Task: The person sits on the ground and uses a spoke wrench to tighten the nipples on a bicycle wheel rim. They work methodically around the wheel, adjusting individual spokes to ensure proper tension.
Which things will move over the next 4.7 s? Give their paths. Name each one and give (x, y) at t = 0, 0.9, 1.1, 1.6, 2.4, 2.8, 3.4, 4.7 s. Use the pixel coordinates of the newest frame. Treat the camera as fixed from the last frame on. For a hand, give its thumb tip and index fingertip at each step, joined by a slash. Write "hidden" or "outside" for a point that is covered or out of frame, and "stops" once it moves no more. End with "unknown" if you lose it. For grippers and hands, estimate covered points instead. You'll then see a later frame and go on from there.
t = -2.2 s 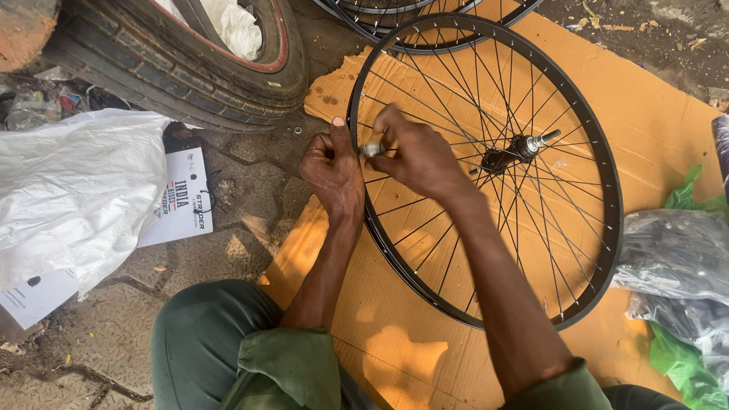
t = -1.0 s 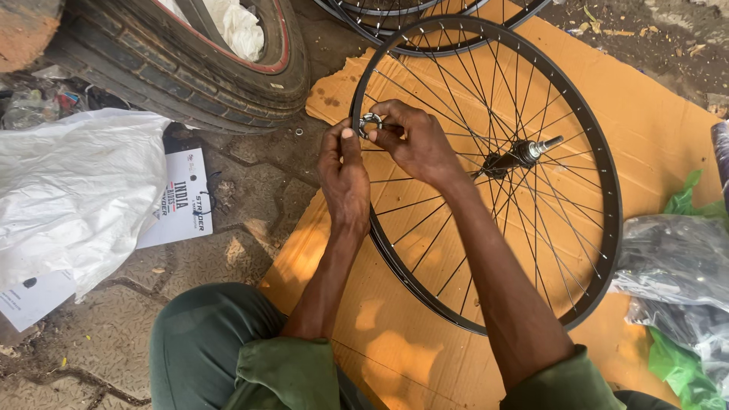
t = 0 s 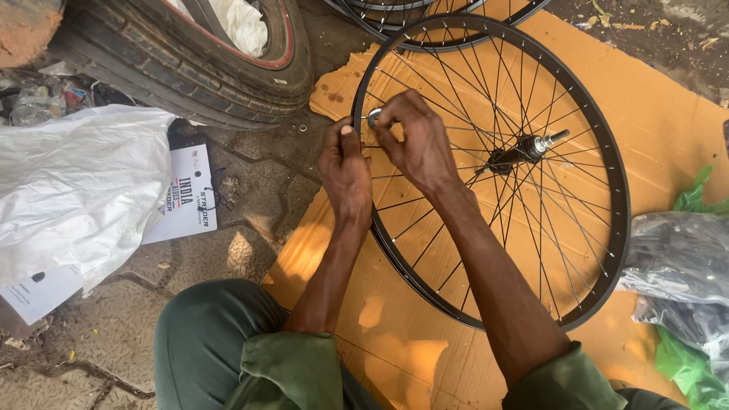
round silver spoke wrench: (376, 118) (379, 129) (384, 124) (398, 117) (412, 130) (413, 131) (422, 124) (380, 126)
left hand: (346, 130)/(359, 126) (389, 149)/(361, 109) (389, 144)/(364, 104) (349, 124)/(352, 123) (350, 121)/(354, 125) (351, 124)/(352, 126) (354, 118)/(356, 122) (360, 119)/(366, 109)
right hand: (385, 133)/(388, 129) (388, 143)/(375, 121) (389, 133)/(385, 128) (391, 133)/(403, 127) (402, 145)/(417, 139) (407, 145)/(417, 135) (409, 136)/(425, 130) (369, 147)/(373, 131)

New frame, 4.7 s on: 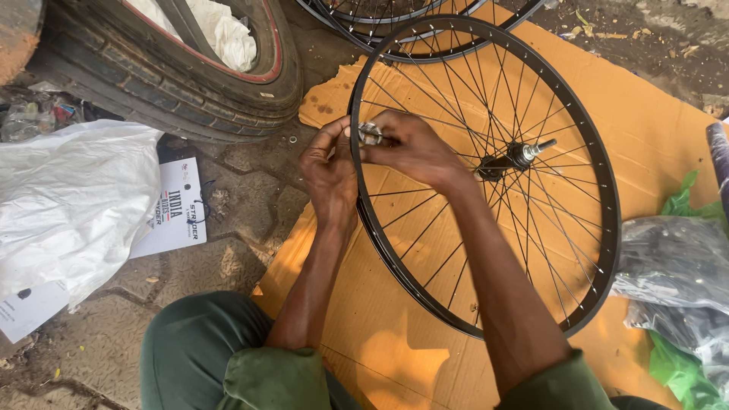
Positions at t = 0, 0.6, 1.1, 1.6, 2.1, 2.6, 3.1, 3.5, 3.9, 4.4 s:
round silver spoke wrench: (370, 134) (370, 136) (391, 164) (377, 159) (376, 158) (377, 156) (376, 155) (376, 155) stops
right hand: (359, 155)/(364, 140) (365, 149)/(369, 138) (386, 175)/(380, 148) (377, 169)/(381, 159) (381, 172)/(386, 161) (365, 178)/(375, 154) (377, 174)/(384, 145) (372, 170)/(380, 145) (374, 173)/(389, 144) (373, 178)/(381, 166)

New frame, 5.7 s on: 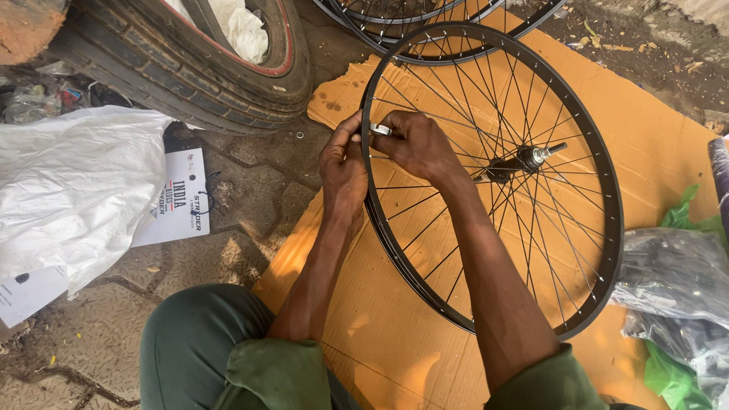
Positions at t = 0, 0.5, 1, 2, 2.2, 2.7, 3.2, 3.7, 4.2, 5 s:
round silver spoke wrench: (380, 130) (379, 117) (390, 139) (376, 143) (373, 141) (372, 141) (375, 142) (395, 140) (377, 167) (377, 169)
left hand: (358, 138)/(370, 113) (344, 134)/(350, 112) (352, 139)/(359, 128) stops
right hand: (375, 149)/(389, 148) (374, 133)/(387, 123) (380, 154)/(383, 123) (371, 161)/(373, 148) (374, 152)/(379, 130) (372, 156)/(383, 148) (373, 161)/(380, 153) (395, 153)/(395, 130) (387, 174)/(393, 164) (380, 180)/(386, 165)

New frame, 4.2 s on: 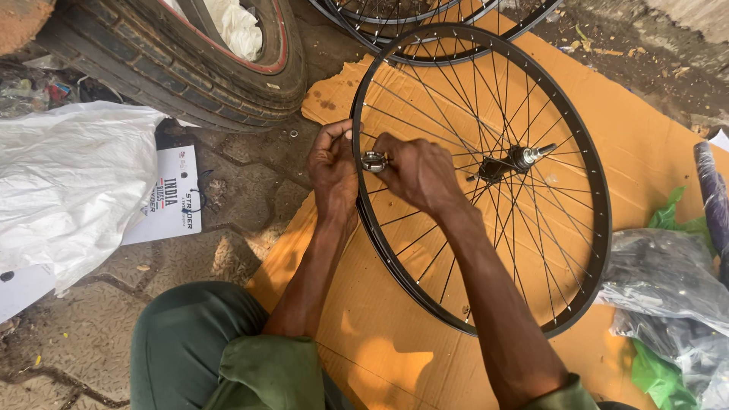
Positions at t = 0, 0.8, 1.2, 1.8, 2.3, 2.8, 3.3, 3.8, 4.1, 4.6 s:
round silver spoke wrench: (374, 162) (374, 165) (376, 163) (370, 158) (372, 165) (384, 187) (377, 149) (374, 139) stops
left hand: (350, 132)/(358, 124) (350, 132)/(357, 125) (351, 131)/(359, 125) (352, 128)/(358, 123) (352, 129)/(360, 123) (349, 125)/(357, 121) (349, 123)/(357, 105) (350, 127)/(358, 115) stops
right hand: (384, 170)/(390, 160) (377, 175)/(384, 161) (380, 176)/(384, 163) (370, 171)/(374, 161) (368, 153)/(383, 156) (384, 203)/(372, 176) (381, 156)/(376, 151) (374, 153)/(383, 141) (369, 146)/(374, 139) (366, 156)/(378, 144)

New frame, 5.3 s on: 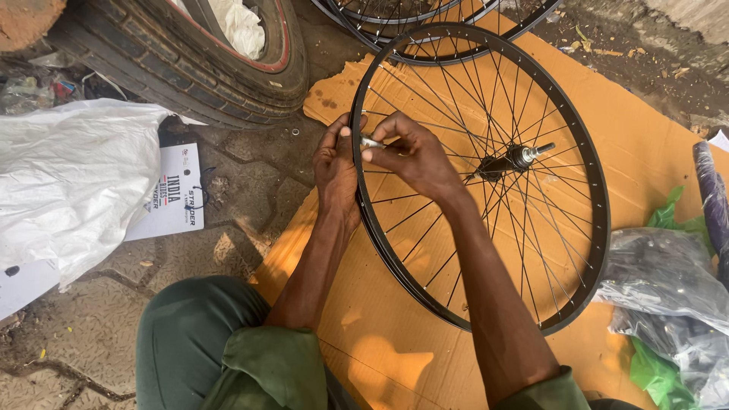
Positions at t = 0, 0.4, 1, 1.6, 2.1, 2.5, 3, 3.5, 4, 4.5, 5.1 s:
round silver spoke wrench: (372, 142) (384, 173) (372, 171) (374, 172) (376, 171) (391, 170) (378, 197) (367, 152) (373, 155) (373, 157) (379, 151)
right hand: (364, 154)/(376, 144) (382, 196)/(372, 167) (369, 179)/(372, 173) (378, 183)/(384, 172) (375, 193)/(381, 175) (386, 189)/(393, 179) (382, 206)/(366, 188) (363, 176)/(361, 148) (362, 174)/(363, 153) (372, 161)/(373, 157) (374, 168)/(382, 160)

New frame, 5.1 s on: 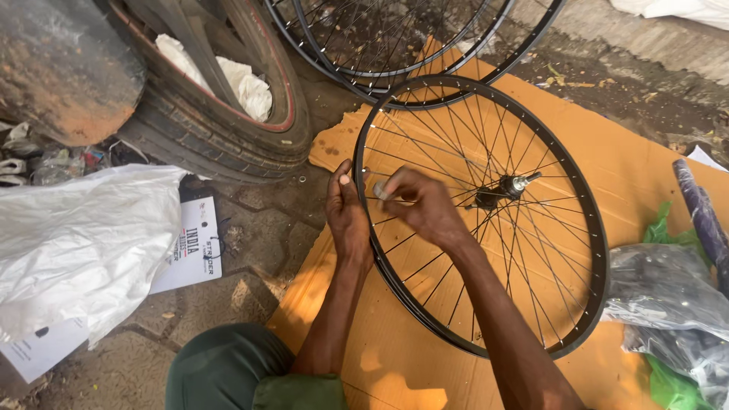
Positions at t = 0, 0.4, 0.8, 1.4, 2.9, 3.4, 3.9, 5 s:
round silver spoke wrench: (380, 190) (369, 169) (375, 169) (381, 172) (376, 187) (375, 192) (395, 209) (386, 210)
right hand: (377, 206)/(383, 198) (368, 177)/(368, 158) (366, 187)/(378, 173) (373, 176)/(374, 164) (376, 205)/(380, 192) (365, 214)/(376, 195) (394, 234)/(385, 206) (391, 228)/(394, 214)

